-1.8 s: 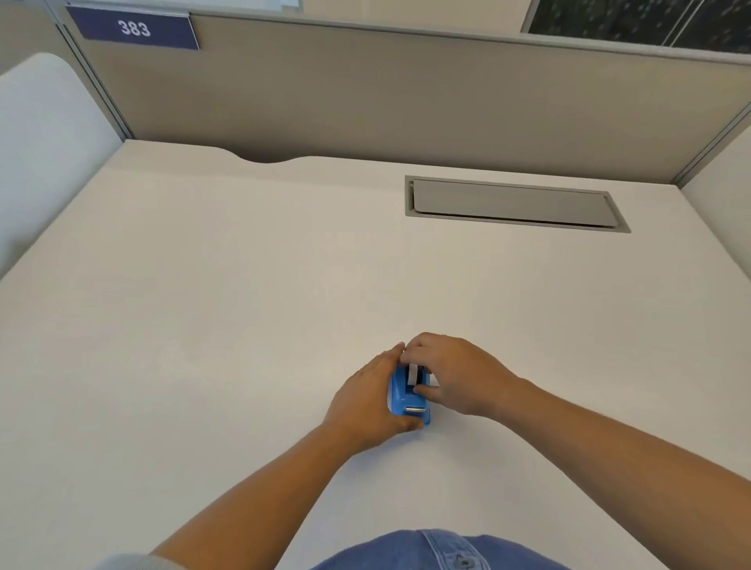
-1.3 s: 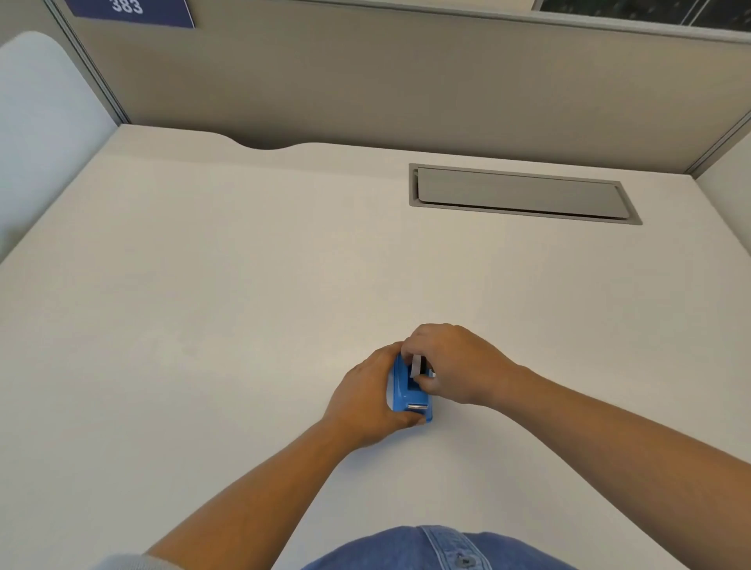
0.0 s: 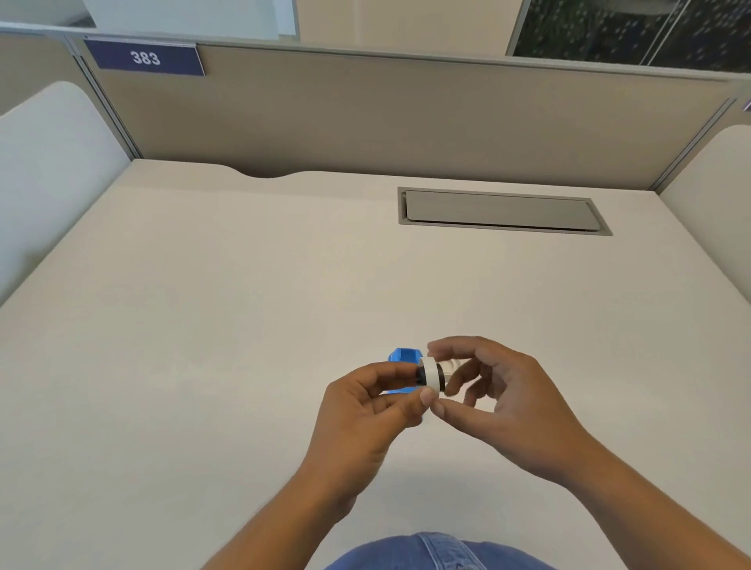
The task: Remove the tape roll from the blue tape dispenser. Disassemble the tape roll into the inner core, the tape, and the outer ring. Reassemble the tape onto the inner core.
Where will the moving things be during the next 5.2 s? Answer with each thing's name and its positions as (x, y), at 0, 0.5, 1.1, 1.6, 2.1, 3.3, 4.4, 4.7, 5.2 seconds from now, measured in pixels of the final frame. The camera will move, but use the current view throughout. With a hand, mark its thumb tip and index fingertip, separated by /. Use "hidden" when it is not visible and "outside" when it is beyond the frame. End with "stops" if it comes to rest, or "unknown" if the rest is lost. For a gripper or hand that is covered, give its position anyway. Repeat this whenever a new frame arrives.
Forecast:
white tape ring: (431, 375) (437, 398) (433, 390) (430, 366) (443, 369) (486, 360) (481, 363) stops
black inner core: (429, 376) (431, 397) (421, 387) (422, 362) (441, 362) (422, 339) (405, 335) (400, 343) (423, 366)
clear tape roll: (451, 368) (451, 368) (451, 368) (451, 368) (451, 368) (451, 368) (446, 357) (439, 345) (442, 367)
left hand: (433, 391)/(425, 370) (430, 400)/(433, 386) (421, 404)/(421, 387) (436, 379)/(425, 346) (424, 352)/(431, 345) (424, 361)/(417, 337) (404, 359)/(394, 339) (403, 364)/(394, 341) (425, 388)/(420, 357)
right hand: (428, 398)/(430, 350) (432, 423)/(433, 376) (433, 415)/(427, 368) (425, 399)/(416, 344) (437, 373)/(426, 345) (485, 382)/(479, 351) (447, 374)/(431, 344) (437, 362)/(433, 331) (431, 398)/(431, 342)

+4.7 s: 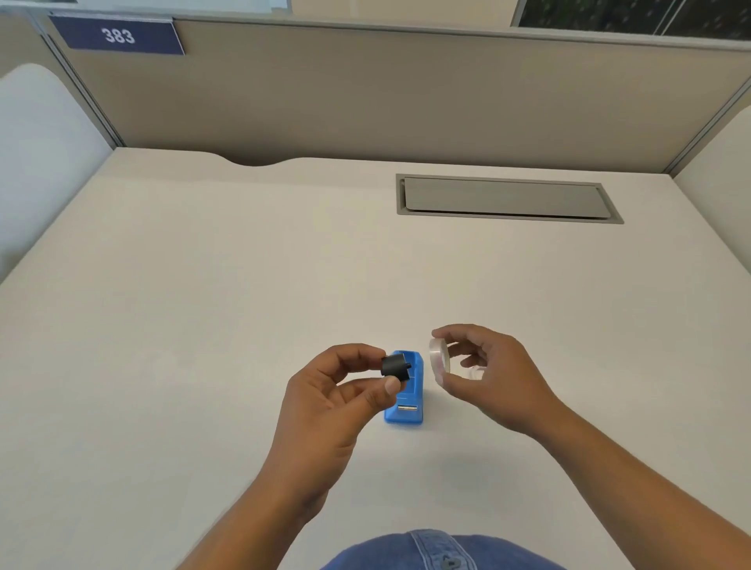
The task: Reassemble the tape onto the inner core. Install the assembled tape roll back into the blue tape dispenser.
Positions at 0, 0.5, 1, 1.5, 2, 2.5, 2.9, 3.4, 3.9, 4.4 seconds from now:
black inner core: (394, 368) (417, 389) (429, 395) (419, 385) (412, 384) (405, 362) (409, 369) stops
clear tape roll: (439, 361) (446, 431) (434, 441) (420, 403) (418, 381) (410, 354) (411, 357) (408, 359) (406, 366) (406, 366)
left hand: (399, 383)/(389, 357) (423, 412)/(418, 380) (415, 411)/(415, 385) (405, 386)/(409, 383) (405, 380)/(411, 379) (395, 358)/(395, 353) (390, 364)/(393, 347) (412, 413)/(396, 346) (417, 410)/(398, 346) (412, 416)/(399, 340)
right hand: (437, 371)/(433, 338) (429, 425)/(429, 362) (426, 432)/(448, 390) (441, 400)/(432, 388) (428, 385)/(426, 385) (417, 363)/(416, 358) (421, 367)/(419, 361) (409, 378)/(400, 344) (405, 381)/(396, 350) (406, 375)/(400, 354)

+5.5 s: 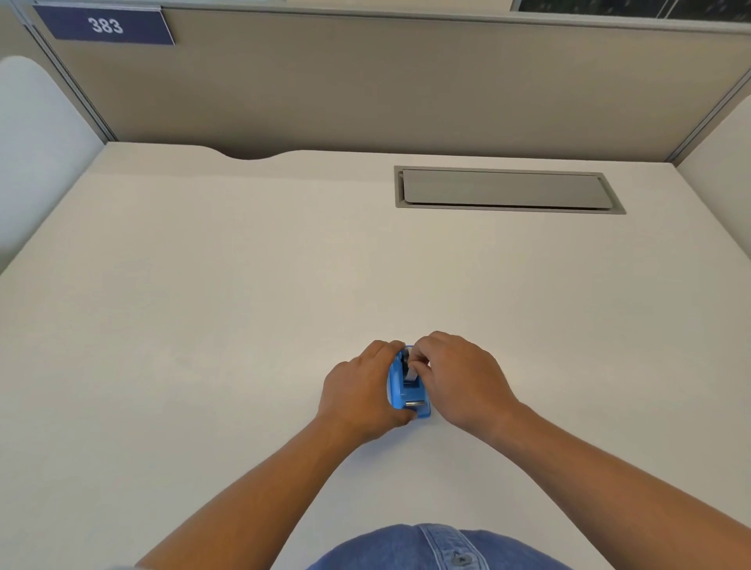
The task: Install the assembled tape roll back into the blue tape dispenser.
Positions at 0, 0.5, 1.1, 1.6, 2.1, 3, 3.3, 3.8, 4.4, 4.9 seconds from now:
right hand: (416, 355)/(415, 365) (419, 385)/(419, 394) (416, 435)/(418, 436) (417, 436)/(420, 431) (418, 433)/(419, 428) (416, 413)/(433, 412) (415, 415)/(435, 415) (411, 421)/(432, 414) (415, 414)/(432, 412) (409, 420)/(432, 415)

